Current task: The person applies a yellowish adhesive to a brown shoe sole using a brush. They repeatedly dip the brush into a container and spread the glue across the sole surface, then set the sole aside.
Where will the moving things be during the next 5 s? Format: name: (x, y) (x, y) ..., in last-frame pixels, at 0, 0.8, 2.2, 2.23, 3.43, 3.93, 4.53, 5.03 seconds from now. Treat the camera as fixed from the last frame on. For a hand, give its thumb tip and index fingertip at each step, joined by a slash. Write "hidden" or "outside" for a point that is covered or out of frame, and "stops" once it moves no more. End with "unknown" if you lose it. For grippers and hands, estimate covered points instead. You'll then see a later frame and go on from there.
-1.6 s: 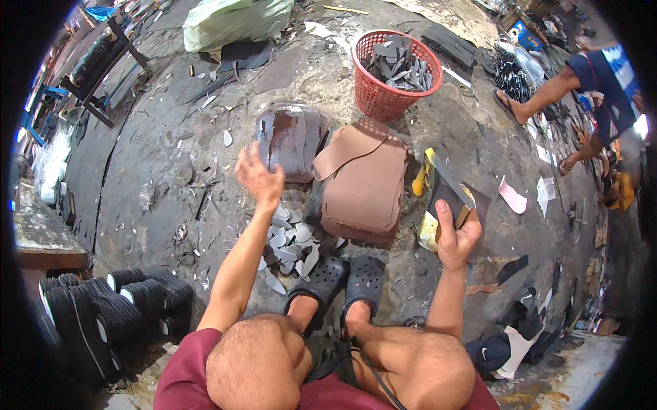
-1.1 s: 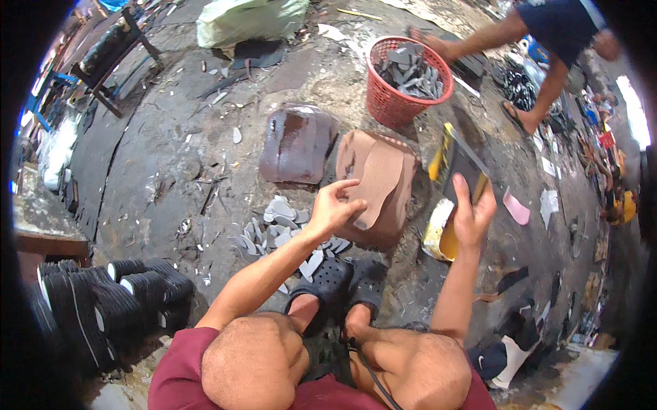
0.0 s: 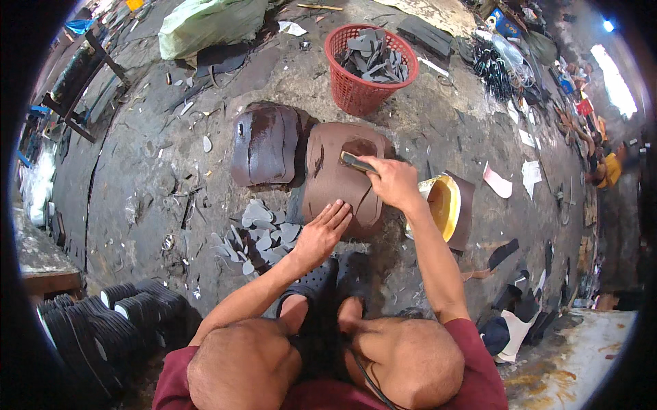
flat dark glue brush: (358, 163) (346, 175) (450, 173) (451, 172) (324, 172) (340, 117) (336, 138) (300, 230)
narrow brown shoe sole: (355, 182) (355, 182) (340, 98) (335, 87) (277, 145) stops
left hand: (335, 234)/(349, 213) (345, 258)/(361, 240) (307, 77)/(306, 68) (302, 75)/(300, 66) (336, 235)/(349, 216) (338, 236)/(355, 215) (340, 230)/(360, 205) (358, 288)/(378, 276)
right hand: (371, 177)/(361, 158) (364, 182)/(353, 170) (449, 180)/(453, 171) (450, 178)/(454, 170) (343, 176)/(337, 158) (347, 128)/(347, 117) (351, 146)/(339, 134) (326, 234)/(314, 217)

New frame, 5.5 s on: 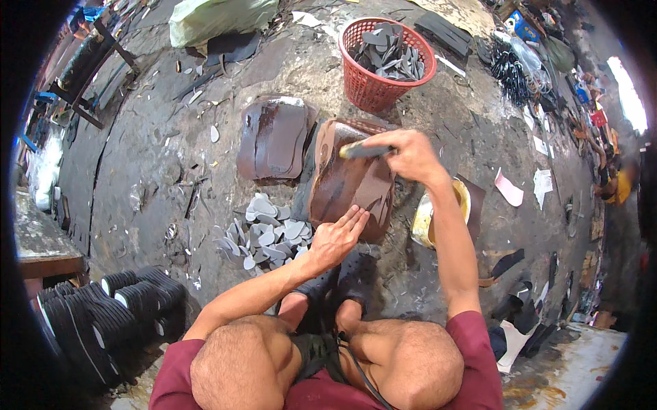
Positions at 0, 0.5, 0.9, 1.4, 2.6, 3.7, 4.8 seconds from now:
flat dark glue brush: (365, 151) (394, 142) (389, 169) (379, 204) (346, 218) (461, 211) (466, 250)
wide brown sole sheet: (352, 177) (352, 177) (352, 177) (352, 177) (352, 177) (278, 134) (277, 137)
left hand: (349, 234)/(366, 211) (348, 230)/(365, 211) (348, 227)/(370, 205) (332, 229)/(347, 212) (306, 213)/(308, 191) (259, 156)/(243, 151) (332, 196)/(324, 165)
right hand: (389, 149)/(373, 135) (407, 156)/(394, 144) (399, 182)/(398, 163) (388, 214)/(381, 197) (363, 230)/(348, 215) (456, 223)/(466, 207) (478, 255)/(479, 238)

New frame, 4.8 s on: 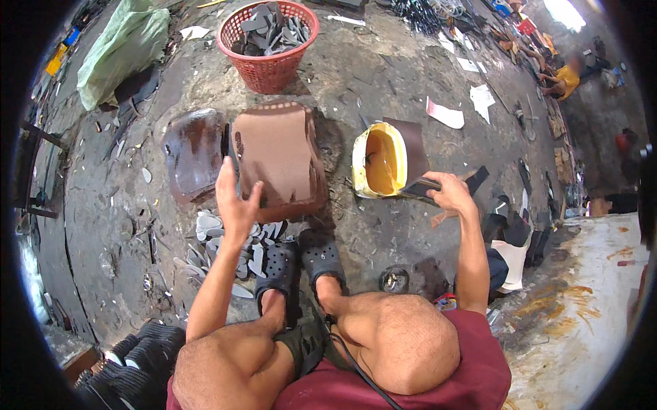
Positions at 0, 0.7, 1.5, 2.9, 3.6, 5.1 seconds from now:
flat dark glue brush: (420, 189) (293, 111) (262, 110) (249, 133) (293, 123) (353, 146)
left hand: (260, 188)/(241, 162) (279, 219)/(284, 194) (284, 213)/(290, 181) (293, 224)/(299, 199) (290, 212)/(295, 190) (250, 188)/(238, 158)
right hand: (433, 189)/(429, 172) (291, 119)/(299, 99) (272, 115)/(265, 105) (271, 119)/(252, 125) (314, 147)/(300, 132) (347, 167)/(351, 144)

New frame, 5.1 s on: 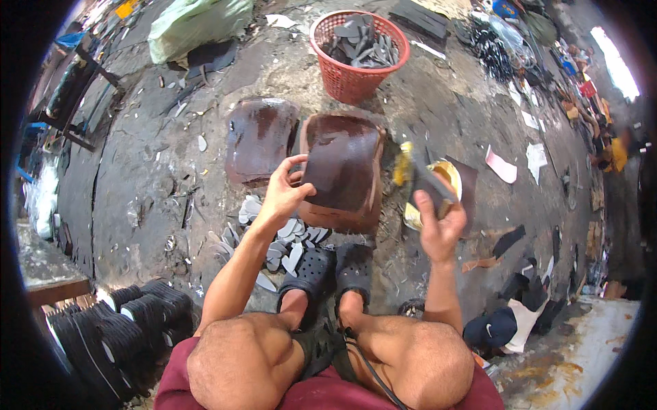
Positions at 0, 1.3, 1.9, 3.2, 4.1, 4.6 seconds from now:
flat dark glue brush: (426, 179) (360, 139) (285, 169) (361, 122) (373, 140) (353, 144)
wide brown sole sheet: (342, 163) (263, 139) stops
left hand: (313, 189)/(308, 157) (328, 225)/(341, 204) (329, 228)/(343, 207) (341, 223)/(353, 203) (336, 225)/(351, 201) (329, 228)/(346, 206)
right hand: (416, 197)/(424, 177) (366, 156)/(370, 137) (303, 170)/(287, 165) (380, 134)/(363, 118) (383, 165)/(376, 146) (368, 151)/(354, 138)

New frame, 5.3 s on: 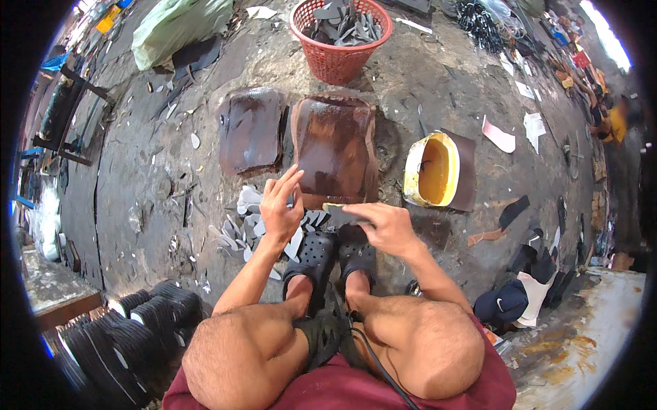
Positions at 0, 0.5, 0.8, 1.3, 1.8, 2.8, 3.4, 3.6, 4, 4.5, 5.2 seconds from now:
flat dark glue brush: (343, 208) (436, 132) (437, 134) (419, 137) (405, 129) (357, 108) (451, 153) (455, 171) (470, 184) (436, 121) (326, 76)
wide brown sole sheet: (334, 150) (333, 131) (276, 75) (255, 128) (249, 126) stops
left hand: (297, 189)/(301, 172) (311, 159)/(313, 152) (245, 92)/(247, 82) (230, 141)/(228, 134) (238, 166)/(240, 156) (307, 118)/(307, 125) (295, 167)/(285, 150) (324, 202)/(333, 185) (317, 201)/(331, 183) (321, 204)/(332, 184) (329, 209)/(343, 187)
right hand: (363, 220)/(351, 204) (438, 141)/(441, 128) (434, 142)/(438, 136) (416, 145)/(421, 130) (402, 135)/(408, 121) (373, 102)/(362, 104) (454, 149)/(452, 148) (451, 168)/(462, 161) (472, 187)/(477, 173) (441, 127)/(447, 110) (331, 91)/(330, 79)

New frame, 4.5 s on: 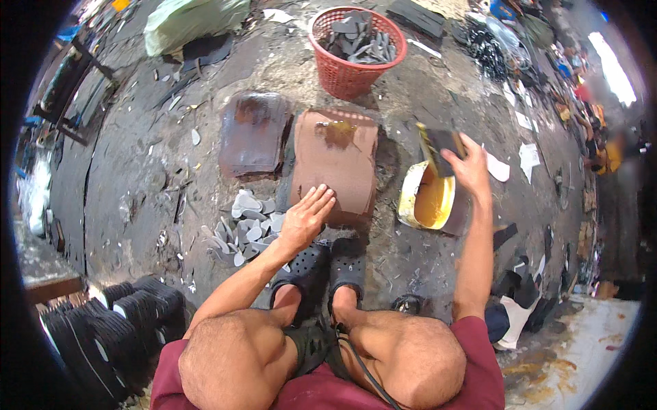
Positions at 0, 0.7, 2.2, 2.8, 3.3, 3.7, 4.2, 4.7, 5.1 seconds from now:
flat dark glue brush: (440, 147) (339, 90) (338, 140) (374, 121) (348, 157) (338, 141) (345, 204) (363, 197) (391, 151)
wide brown sole sheet: (335, 163) (335, 163) (335, 163) (335, 163) (335, 163) (335, 163) (337, 154) (278, 115) (260, 133)
left hand: (320, 216)/(333, 198) (327, 222)/(343, 202) (340, 225)/(353, 203) (338, 223)/(350, 205) (333, 213)/(343, 200) (290, 168)/(283, 157) (299, 175)/(296, 151) (252, 137)/(244, 109) (234, 152)/(230, 131)
right hand: (445, 153)/(452, 137) (343, 105)/(342, 93) (363, 140)/(340, 132) (390, 134)/(375, 123) (353, 158)/(341, 141) (359, 146)/(338, 134) (353, 212)/(336, 203) (386, 213)/(365, 190) (397, 164)/(396, 145)

